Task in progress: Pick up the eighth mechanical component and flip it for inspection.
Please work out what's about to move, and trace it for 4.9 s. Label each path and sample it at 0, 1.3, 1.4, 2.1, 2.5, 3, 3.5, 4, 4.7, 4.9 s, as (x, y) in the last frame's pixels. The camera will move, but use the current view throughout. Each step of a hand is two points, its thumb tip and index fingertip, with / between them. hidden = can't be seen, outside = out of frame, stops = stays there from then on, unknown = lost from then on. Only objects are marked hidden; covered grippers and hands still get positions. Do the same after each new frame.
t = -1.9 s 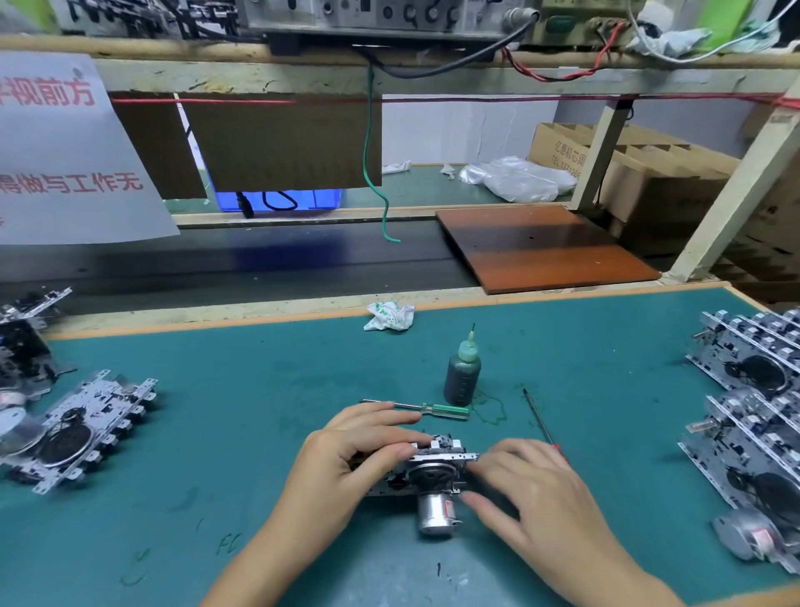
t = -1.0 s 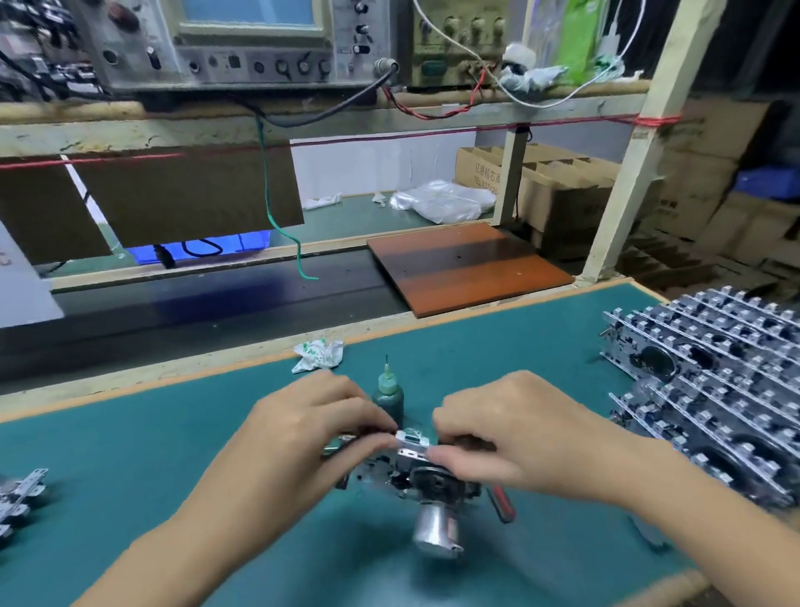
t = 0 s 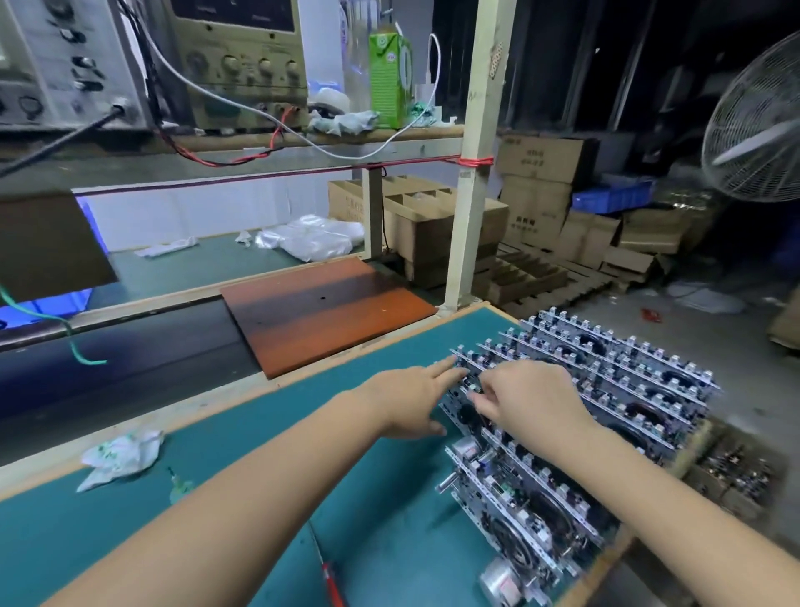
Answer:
green-handled screwdriver: (166, 584) (166, 584) (166, 584) (166, 584) (166, 584) (166, 584) (166, 584) (166, 584) outside outside
left hand: (445, 427)/(472, 362) outside outside outside outside outside outside outside outside outside
right hand: (460, 378)/(481, 388) outside outside outside outside outside outside outside outside outside

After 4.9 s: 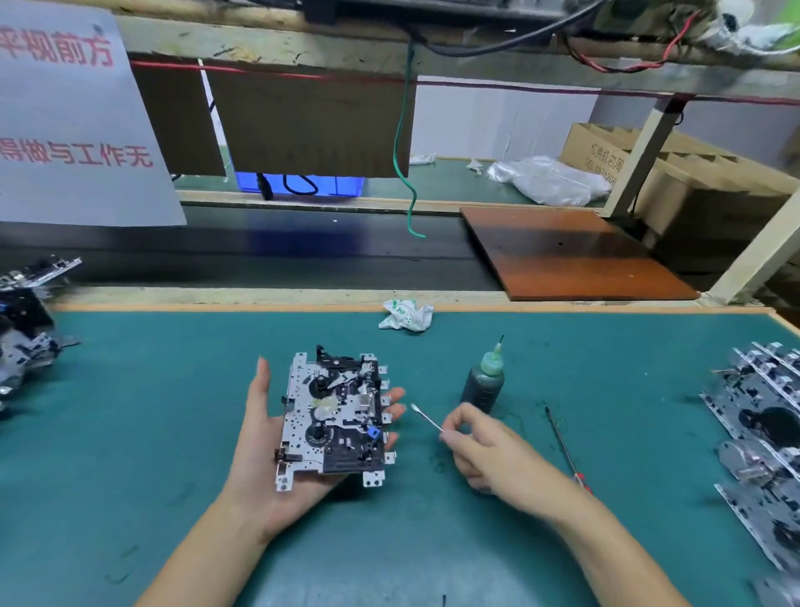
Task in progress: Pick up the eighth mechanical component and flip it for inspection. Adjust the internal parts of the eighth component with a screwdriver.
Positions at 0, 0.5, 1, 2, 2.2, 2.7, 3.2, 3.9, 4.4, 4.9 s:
metal cassette mechanism with motor: (335, 418) (393, 447) (397, 449) (402, 444) (390, 432) (387, 443) stops
green-handled screwdriver: (448, 434) (510, 506) (504, 513) (525, 518) (537, 444) (519, 414) (504, 389) (492, 368) (490, 367) hidden
oil bottle with green nozzle: (484, 384) (484, 384) (484, 384) (484, 384) (484, 384) (483, 385) (541, 365) (511, 390) (509, 391) (518, 373)
left hand: (265, 352)/(371, 381) (361, 387)/(435, 420) (364, 389)/(434, 422) (351, 380)/(434, 422) (323, 369)/(420, 410) (346, 383)/(428, 418) (363, 391)/(430, 420) (363, 393)/(427, 416) (363, 392)/(429, 418) (340, 381)/(425, 420)
right hand: (440, 429)/(449, 444) (428, 446)/(460, 498) (432, 455)/(462, 509) (444, 427)/(482, 502) (517, 368)/(493, 406) (469, 412)/(481, 375) (542, 355)/(525, 349) (495, 371)/(490, 394) (490, 368)/(491, 391) (496, 375)/(517, 366)

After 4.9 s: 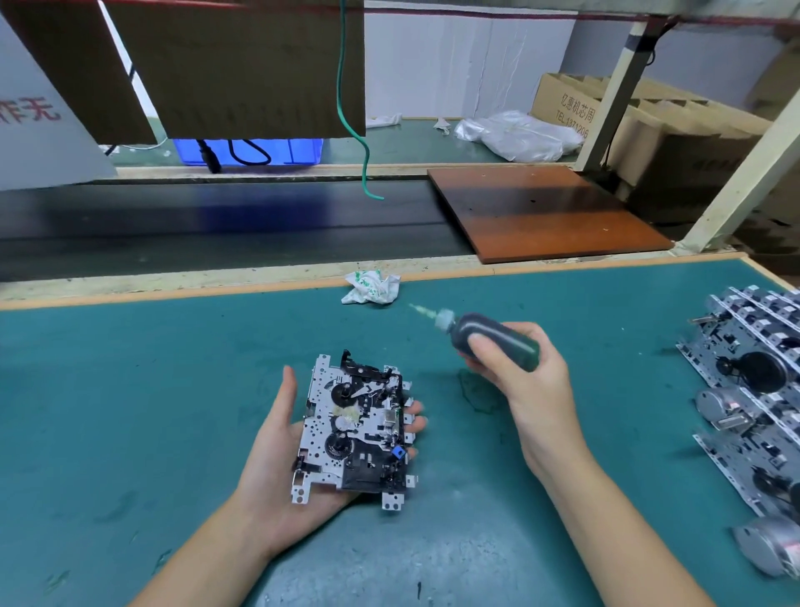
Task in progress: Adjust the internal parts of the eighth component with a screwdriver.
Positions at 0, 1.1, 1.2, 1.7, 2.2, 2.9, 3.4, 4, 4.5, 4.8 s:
metal cassette mechanism with motor: (355, 428) (390, 478) (388, 475) (384, 475) (391, 474) (394, 474) (389, 468) (400, 475) (388, 472) (397, 485)
oil bottle with green nozzle: (488, 339) (448, 359) stops
left hand: (294, 364)/(393, 397) (316, 398)/(316, 454) (359, 518)/(298, 514) (374, 548)/(291, 563) (383, 592)/(312, 562) (373, 569)/(285, 561) (384, 561)/(301, 549) (395, 592)/(312, 559) (384, 550)/(310, 547) (400, 598)/(333, 569)
right hand: (464, 343)/(488, 332) (432, 531)/(466, 488) (429, 522)/(465, 488) (416, 557)/(480, 523) (419, 529)/(485, 511) (429, 527)/(484, 518) (425, 529)/(482, 523) (419, 535)/(490, 521) (416, 541)/(482, 527) (418, 543)/(485, 529)

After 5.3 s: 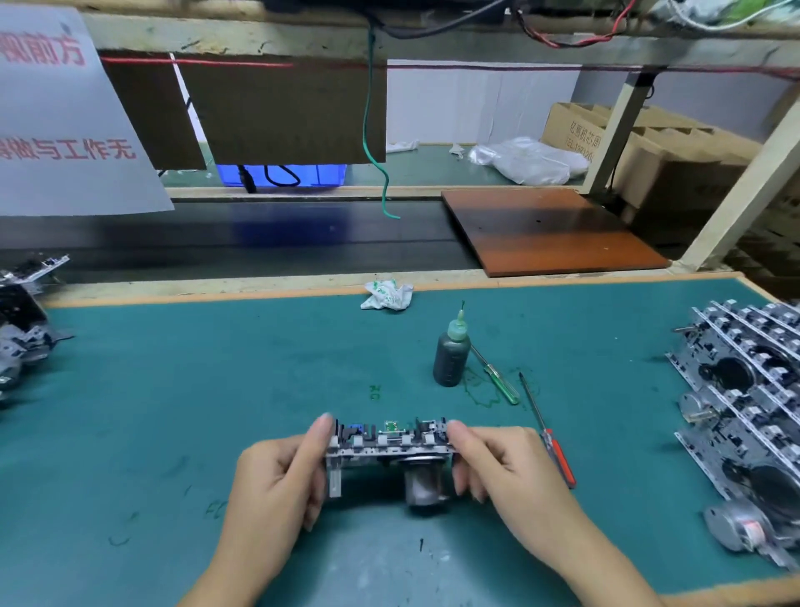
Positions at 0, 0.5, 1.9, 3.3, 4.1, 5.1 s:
metal cassette mechanism with motor: (392, 453) (384, 460) (405, 457) (409, 461) (548, 412) (691, 372)
left hand: (328, 427)/(310, 514) (323, 429)/(311, 442) (406, 427)/(426, 395) (408, 428)/(430, 421) (585, 357)/(568, 361) (653, 338)/(680, 318)
right hand: (448, 429)/(456, 486) (416, 467)/(432, 420) (430, 478)/(455, 466) (436, 483)/(456, 473) (576, 373)/(637, 401) (663, 330)/(692, 339)

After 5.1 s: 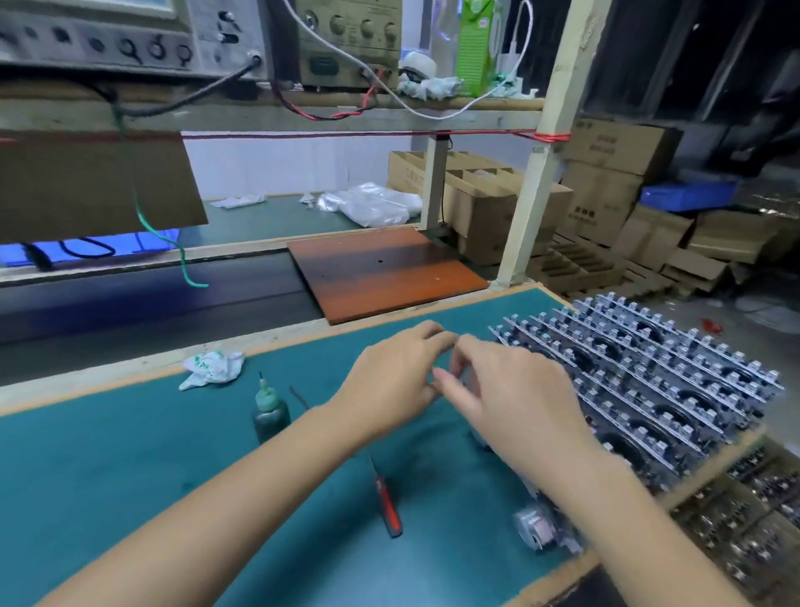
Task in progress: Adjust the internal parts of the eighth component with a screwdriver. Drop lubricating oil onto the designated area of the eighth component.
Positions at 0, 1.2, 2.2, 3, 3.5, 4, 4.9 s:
metal cassette mechanism with motor: hidden outside (204, 596) (183, 592) (188, 598) (142, 546) (182, 539)
green-handled screwdriver: (300, 398) (300, 398) (300, 398) (300, 398) (300, 398) (300, 398) (343, 408)
left hand: (441, 368)/(461, 345) outside outside/(162, 525) outside/(137, 499) outside/(123, 504) outside/(210, 500) (120, 480)/(233, 486)
right hand: (429, 366)/(454, 368) outside (290, 524)/(276, 556) (275, 526)/(268, 531) outside/(194, 489) outside (310, 349)/(309, 364)

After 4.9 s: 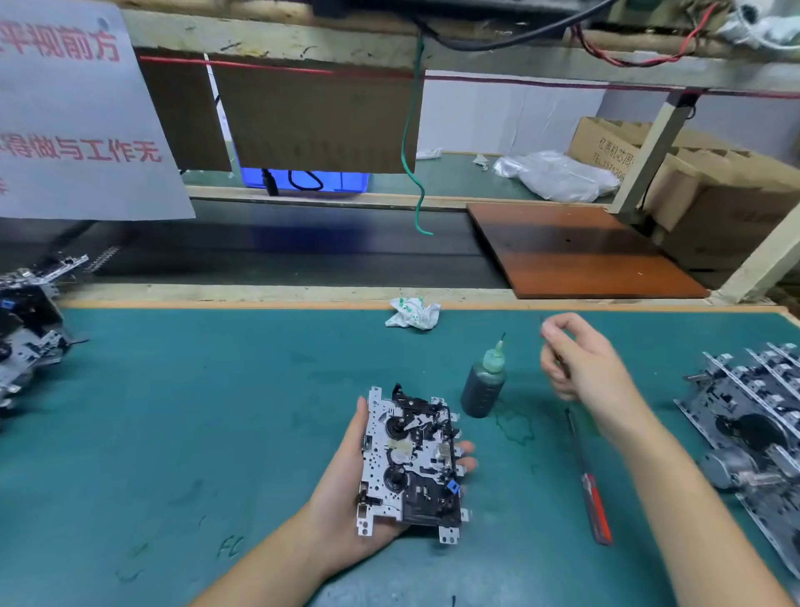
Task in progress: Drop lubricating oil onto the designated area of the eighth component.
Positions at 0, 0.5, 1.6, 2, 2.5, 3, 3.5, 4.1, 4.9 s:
metal cassette mechanism with motor: (410, 463) (403, 458) (404, 450) (406, 451) (408, 454) (399, 429) (396, 438) (389, 448) (386, 453)
green-handled screwdriver: (578, 394) (513, 495) (521, 511) (524, 516) (548, 520) (566, 384) hidden hidden (511, 366)
oil bottle with green nozzle: (484, 386) (484, 386) (484, 386) (484, 386) (484, 386) (484, 386) (485, 385) (524, 366) (521, 394)
left hand: (367, 394)/(451, 432) (376, 389)/(445, 424) (369, 385)/(444, 424) (369, 386)/(443, 422) (373, 386)/(444, 423) (335, 373)/(426, 411) (337, 376)/(428, 414) (357, 390)/(438, 428) (363, 395)/(390, 415)
right hand: (540, 323)/(541, 338) (439, 445)/(464, 487) (434, 450)/(467, 501) (433, 450)/(482, 512) (435, 452)/(499, 505) (554, 351)/(527, 377) (466, 400)/(483, 365) (536, 346)/(515, 346) (524, 366)/(505, 394)

